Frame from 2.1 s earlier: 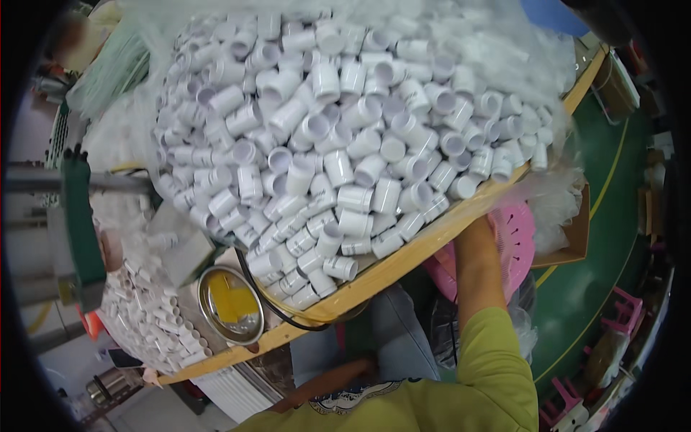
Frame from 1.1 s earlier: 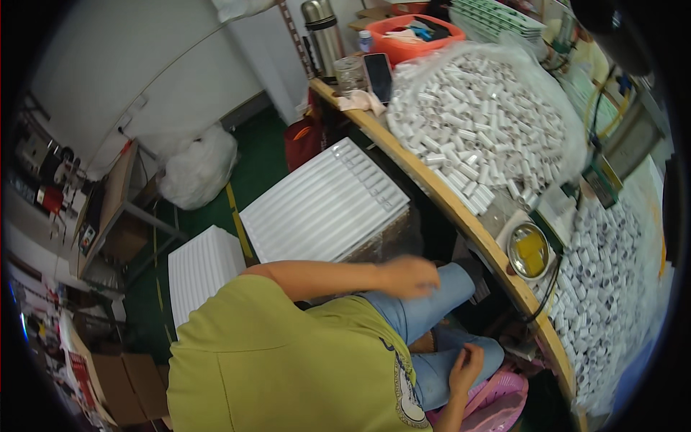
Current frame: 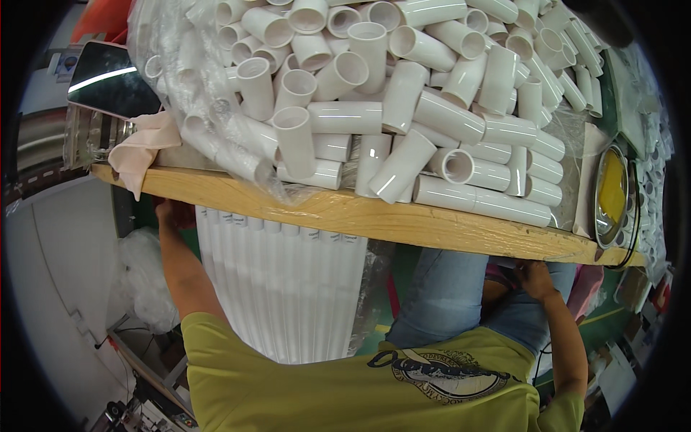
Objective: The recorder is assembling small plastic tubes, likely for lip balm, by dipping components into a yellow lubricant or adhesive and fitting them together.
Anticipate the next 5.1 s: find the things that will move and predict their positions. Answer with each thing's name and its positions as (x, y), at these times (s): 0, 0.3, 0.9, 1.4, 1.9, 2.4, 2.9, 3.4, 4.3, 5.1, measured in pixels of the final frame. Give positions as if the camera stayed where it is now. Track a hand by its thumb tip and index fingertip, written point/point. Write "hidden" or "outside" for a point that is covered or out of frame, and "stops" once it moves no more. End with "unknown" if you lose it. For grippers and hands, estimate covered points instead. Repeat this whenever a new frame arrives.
orange plastic basket: (149, 200) (143, 201) (148, 228) (177, 371) (554, 343) (540, 378) (519, 387) (503, 419) (529, 336) (498, 320)
large clear plastic bag of black parts: (522, 331) (522, 331) (522, 331) (522, 331) (522, 331) (522, 331) (516, 338) (519, 348) (520, 356) (522, 350)
left hand: (173, 187)/(179, 192) (130, 191)/(132, 198) (121, 258)/(124, 243) (196, 395)/(167, 366) (520, 418)/(526, 415) (510, 347)/(514, 339) (501, 371)/(506, 358) (490, 352)/(487, 347) (471, 414)/(469, 409) (488, 408)/(486, 401)
right hand: (523, 273)/(524, 267) (550, 243)/(551, 230) (575, 207)/(575, 197) (540, 290)/(539, 263) (561, 362)/(561, 340) (526, 380)/(529, 367) (502, 377)/(505, 367) (486, 425)/(485, 424) (536, 347)/(544, 342) (496, 327)/(503, 323)

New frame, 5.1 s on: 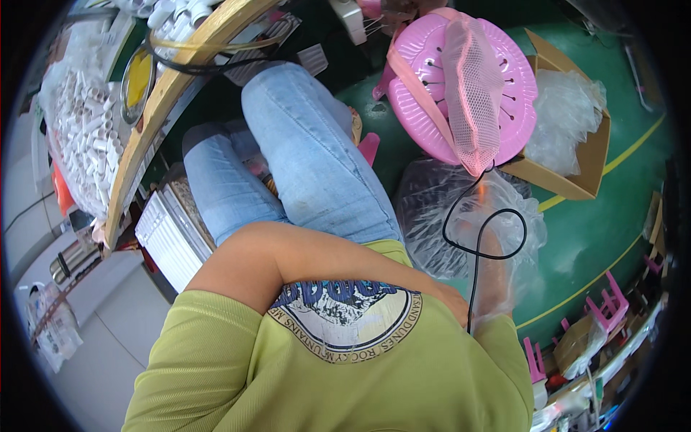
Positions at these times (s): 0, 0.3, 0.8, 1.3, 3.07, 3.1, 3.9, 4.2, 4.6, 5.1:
orange plastic basket: (473, 203) (460, 203) (464, 212) (465, 214) hidden hidden (461, 212) (448, 219) (468, 239) (486, 237)
left hand: (446, 333)/(445, 322) (437, 331)/(438, 326) (419, 323)/(416, 317) (484, 268)/(481, 265) (495, 314)/(496, 318) (494, 313)/(496, 317) (469, 271)/(471, 269) (416, 225)/(421, 213) (438, 239)/(482, 197) (428, 261)/(459, 203)
right hand: (477, 212)/(484, 202) (481, 290)/(485, 280) (471, 227)/(472, 215) (483, 235)/(480, 223) (465, 274)/(465, 267) (465, 270)/(465, 262) (474, 247)/(477, 235) (448, 247)/(452, 235) (479, 270)/(483, 255) (497, 267)/(502, 250)

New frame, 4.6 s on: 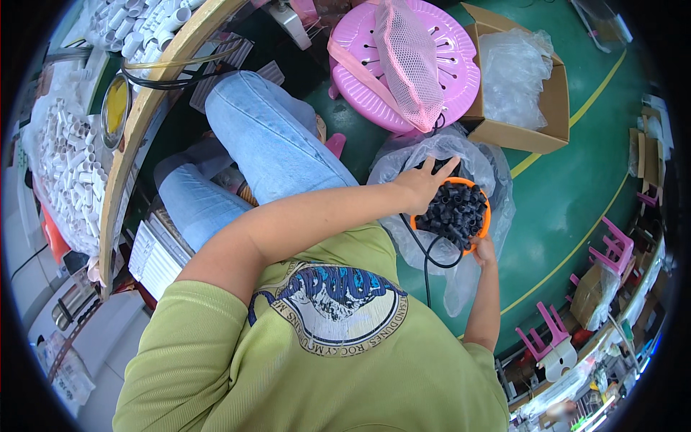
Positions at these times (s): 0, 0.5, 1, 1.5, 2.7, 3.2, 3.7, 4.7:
orange plastic basket: (451, 214) (468, 205) (488, 237) (496, 64) hidden hidden hidden hidden
large clear plastic bag of black parts: (443, 194) (434, 194) (429, 183) (419, 215) hidden hidden hidden hidden
left hand: (416, 211)/(449, 162) (411, 234)/(428, 172) (398, 248)/(419, 206) (381, 225)/(398, 187) (226, 194)/(231, 181) (233, 174)/(241, 163) (262, 166)/(257, 156) (270, 148)/(273, 143)
right hand: (469, 241)/(470, 226) (486, 233)/(487, 214) (503, 267)/(506, 245) (577, 128)/(558, 87) unknown

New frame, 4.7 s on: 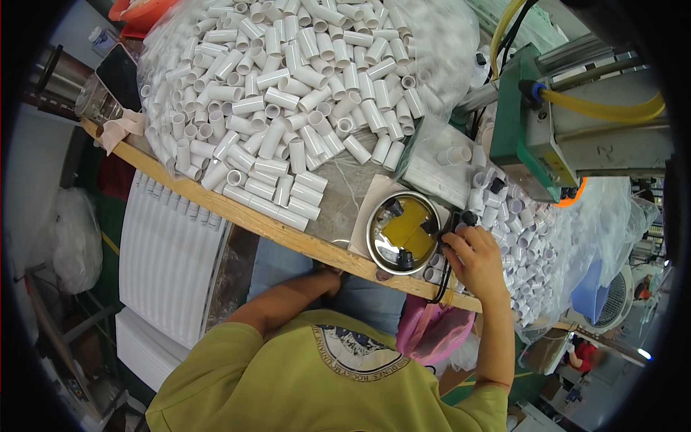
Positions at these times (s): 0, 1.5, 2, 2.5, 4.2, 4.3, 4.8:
black plastic insert: (429, 227) hidden hidden (421, 205) (428, 207) stops
left hand: (342, 271)/(342, 265) (319, 192)/(306, 176) (320, 191)/(307, 178) (318, 193)/(307, 182) stops
right hand: (450, 250)/(449, 240) (406, 198)/(401, 191) (422, 202)/(422, 198) (423, 207)/(424, 204) (442, 217)/(444, 214) (445, 220)/(447, 217) (419, 258)/(423, 256)

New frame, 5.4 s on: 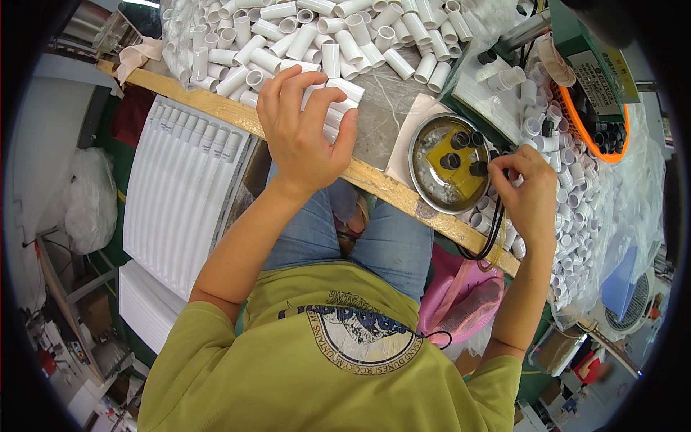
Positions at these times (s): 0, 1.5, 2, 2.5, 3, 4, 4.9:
white plastic tube: hidden (382, 86) (475, 182) (457, 164) (467, 135) hidden (483, 68)
black plastic insert: hidden (524, 187) (522, 204) (494, 170) (502, 139) hidden (487, 56)
white tube with fitted base: hidden hidden hidden hidden hidden (507, 79) (456, 228)
left hand: (349, 113)/(340, 101) (377, 102)/(395, 83) (466, 197)/(478, 163) (454, 181)/(469, 155) (468, 149)/(476, 127) (497, 89)/(498, 70) (452, 246)/(462, 217)
right hand: (498, 172)/(501, 170) (531, 193)/(518, 183) (518, 210)/(523, 207) (544, 172)/(546, 153) (547, 168)/(554, 143) (502, 104)/(513, 105) (463, 235)/(476, 217)

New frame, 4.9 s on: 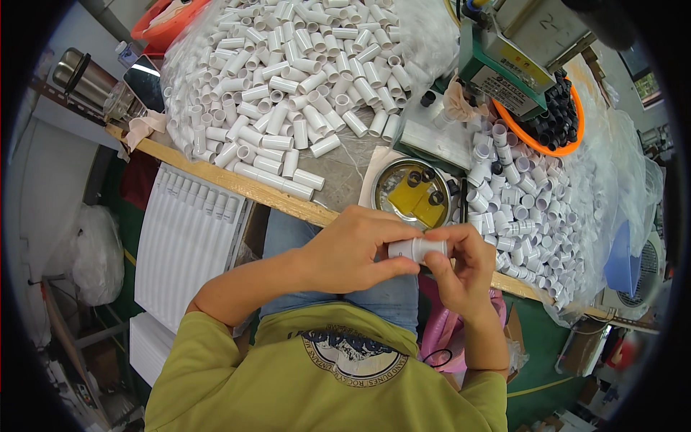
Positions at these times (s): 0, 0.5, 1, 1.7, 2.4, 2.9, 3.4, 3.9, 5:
orange plastic basket: (545, 117) (545, 117) (545, 117) (539, 103) (569, 130) stops
white tube with fitted base: (412, 251) (395, 295) (434, 190) (487, 102) (558, 119) (550, 119) (417, 125) (390, 142) (330, 175)
short white plastic sleeve: hidden hidden hidden hidden hidden hidden hidden (428, 141) (372, 170)
left hand: (411, 266)/(417, 241) (388, 305)/(396, 308) (447, 201)/(446, 184) (504, 106)/(496, 103) (561, 134)/(542, 103) (554, 137)/(534, 109) (452, 153)/(447, 145) (415, 155)/(408, 130) (365, 189)/(372, 173)
right hand: (420, 255)/(429, 238) (405, 301)/(408, 286) (582, 140)/(579, 138) (560, 124)/(561, 118) (593, 139)/(588, 137) (587, 138)/(581, 137) (559, 143)/(559, 133) (439, 143)/(436, 133) (453, 117)/(457, 110)

